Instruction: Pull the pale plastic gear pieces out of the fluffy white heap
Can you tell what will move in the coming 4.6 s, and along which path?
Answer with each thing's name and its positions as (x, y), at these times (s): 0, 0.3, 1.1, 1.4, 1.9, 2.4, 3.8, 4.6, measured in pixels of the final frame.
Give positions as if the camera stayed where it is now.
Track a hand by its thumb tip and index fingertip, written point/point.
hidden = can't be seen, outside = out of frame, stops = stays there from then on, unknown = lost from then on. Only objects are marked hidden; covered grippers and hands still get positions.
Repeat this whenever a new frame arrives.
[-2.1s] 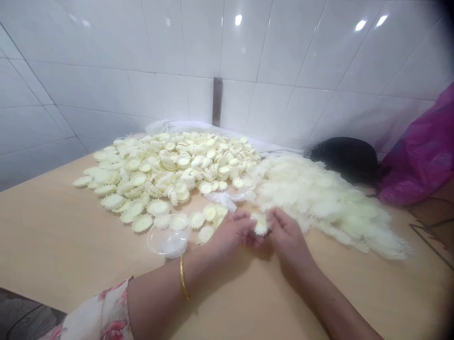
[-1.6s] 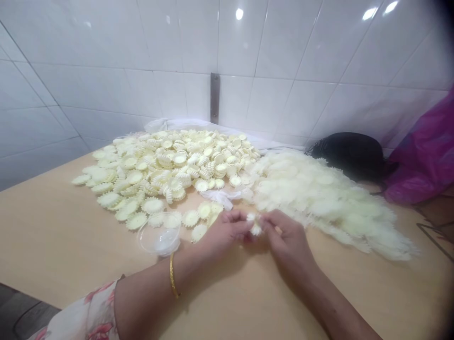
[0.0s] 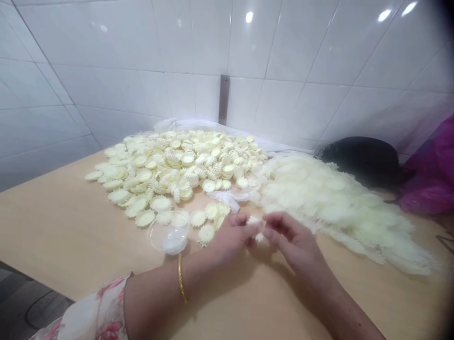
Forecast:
stack of pale yellow gear pieces: (257, 228) (264, 230) (264, 224) (271, 224) (273, 223) (269, 226) (264, 222) (262, 218)
left hand: (267, 226)/(259, 231) (269, 226)/(266, 232) (268, 243)/(269, 235) (201, 254)/(192, 257) (189, 249)/(168, 264) (213, 250)/(204, 244) (266, 216)/(265, 220) (269, 214)/(259, 221)
right hand: (265, 227)/(265, 224) (269, 222)/(264, 217) (279, 222)/(278, 230) (281, 225)/(280, 225) (280, 221)/(280, 227) (275, 221)/(277, 231) (273, 221)/(269, 229) (274, 218)/(273, 220)

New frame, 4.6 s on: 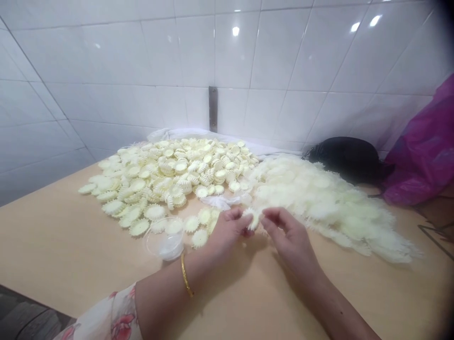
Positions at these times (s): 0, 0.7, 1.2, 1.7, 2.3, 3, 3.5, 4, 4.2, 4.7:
stack of pale yellow gear pieces: (252, 219) (252, 228) (258, 225) (253, 217) (258, 222) (255, 226) (253, 231) (253, 231) (250, 227) (249, 228)
left hand: (258, 215)/(249, 222) (255, 210)/(254, 222) (260, 219)/(261, 222) (258, 224)/(254, 218) (263, 228)/(261, 223) (264, 224)/(259, 224) (264, 226)/(255, 233) (261, 225)/(254, 234) (259, 222)/(251, 231) (261, 224)/(249, 230)
right hand: (262, 219)/(262, 220) (259, 223)/(260, 232) (262, 220)/(262, 228) (261, 223)/(256, 217) (266, 216)/(267, 227) (267, 214)/(266, 229) (297, 199)/(298, 216) (290, 206)/(288, 209) (282, 211)/(283, 211) (285, 208)/(285, 206)

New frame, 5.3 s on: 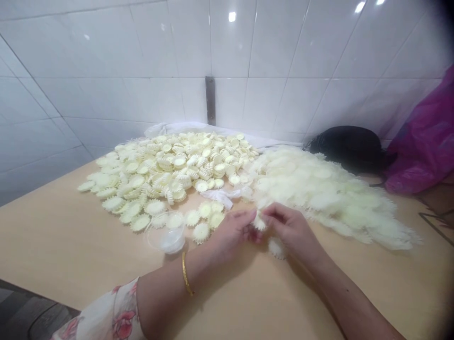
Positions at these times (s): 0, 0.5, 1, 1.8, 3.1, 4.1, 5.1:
stack of pale yellow gear pieces: (260, 221) (259, 217) (259, 221) (257, 222) (248, 219) (248, 215) (257, 222)
left hand: (259, 207)/(262, 220) (263, 222)/(257, 220) (259, 223)/(260, 221) (261, 216)/(256, 221) (258, 215)/(250, 218) (255, 208)/(249, 212) (265, 222)/(257, 224)
right hand: (263, 215)/(264, 223) (266, 211)/(269, 222) (263, 210)/(264, 223) (263, 211)/(267, 223) (283, 239)/(284, 251) (274, 198)/(269, 202) (262, 212)/(261, 224)

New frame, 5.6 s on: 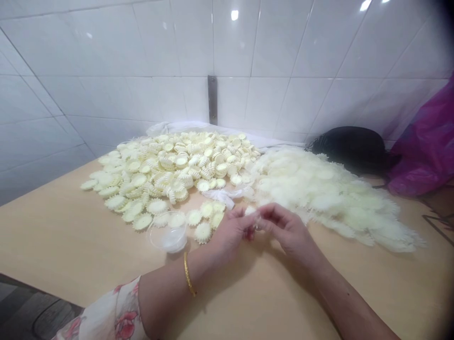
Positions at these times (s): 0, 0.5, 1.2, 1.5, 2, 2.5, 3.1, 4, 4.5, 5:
stack of pale yellow gear pieces: (252, 216) (256, 219) (261, 219) (261, 217) (253, 220) (254, 219) (260, 221) (259, 222) (271, 232) (260, 223)
left hand: (263, 218)/(257, 220) (254, 206)/(259, 222) (261, 212)/(257, 221) (260, 213)/(258, 222) (264, 224)/(257, 223) (263, 223)/(253, 225) (261, 219)/(257, 221) (267, 218)/(256, 225) (275, 230)/(266, 239) (268, 221)/(259, 230)
right hand: (258, 219)/(256, 220) (261, 220)/(252, 226) (267, 215)/(266, 224) (267, 211)/(269, 221) (263, 217)/(261, 228) (258, 215)/(257, 222) (268, 209)/(273, 223) (263, 214)/(265, 219) (295, 193)/(298, 208) (281, 199)/(283, 209)

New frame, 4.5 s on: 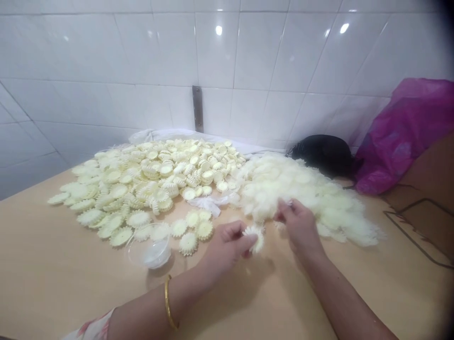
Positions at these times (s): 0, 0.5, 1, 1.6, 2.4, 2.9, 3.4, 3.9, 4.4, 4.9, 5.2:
stack of pale yellow gear pieces: (254, 239) (245, 230) (238, 228) (247, 229) hidden hidden hidden (251, 229) (246, 230) (250, 234) (253, 235)
left hand: (258, 237)/(250, 246) (252, 228)/(244, 237) (247, 226)/(237, 235) (251, 228)/(247, 231) (249, 220)/(250, 220) unknown
right hand: (276, 199)/(280, 214) (263, 205)/(266, 214) (243, 226)/(245, 225) (250, 217)/(250, 229) (193, 246)/(181, 238) (128, 284)/(147, 289) (224, 232)/(214, 232) (251, 219)/(241, 218) (250, 221)/(250, 230) (250, 221)/(257, 235) (254, 217)/(255, 236)

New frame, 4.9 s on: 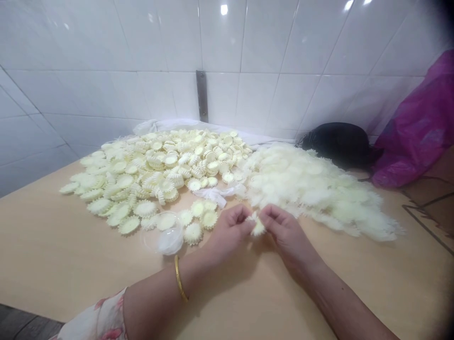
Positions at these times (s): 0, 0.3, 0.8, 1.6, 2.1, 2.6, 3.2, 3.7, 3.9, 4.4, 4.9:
left hand: (260, 223)/(253, 224) (262, 221)/(252, 230) (262, 219)/(250, 228) (257, 214)/(251, 224) (254, 213)/(249, 223) (257, 222)/(247, 221) (255, 217)/(248, 219) (253, 220)/(254, 212) (263, 220)/(258, 226) (262, 223)/(253, 228) (257, 222)/(250, 212)
right hand: (257, 211)/(264, 226) (262, 207)/(262, 227) (254, 218)/(252, 222) (264, 207)/(256, 211) (264, 209)/(269, 222) (252, 221)/(259, 225) (280, 204)/(282, 214) (270, 208)/(271, 219) (263, 211)/(265, 222) (259, 216)/(267, 230) (270, 186)/(273, 192)

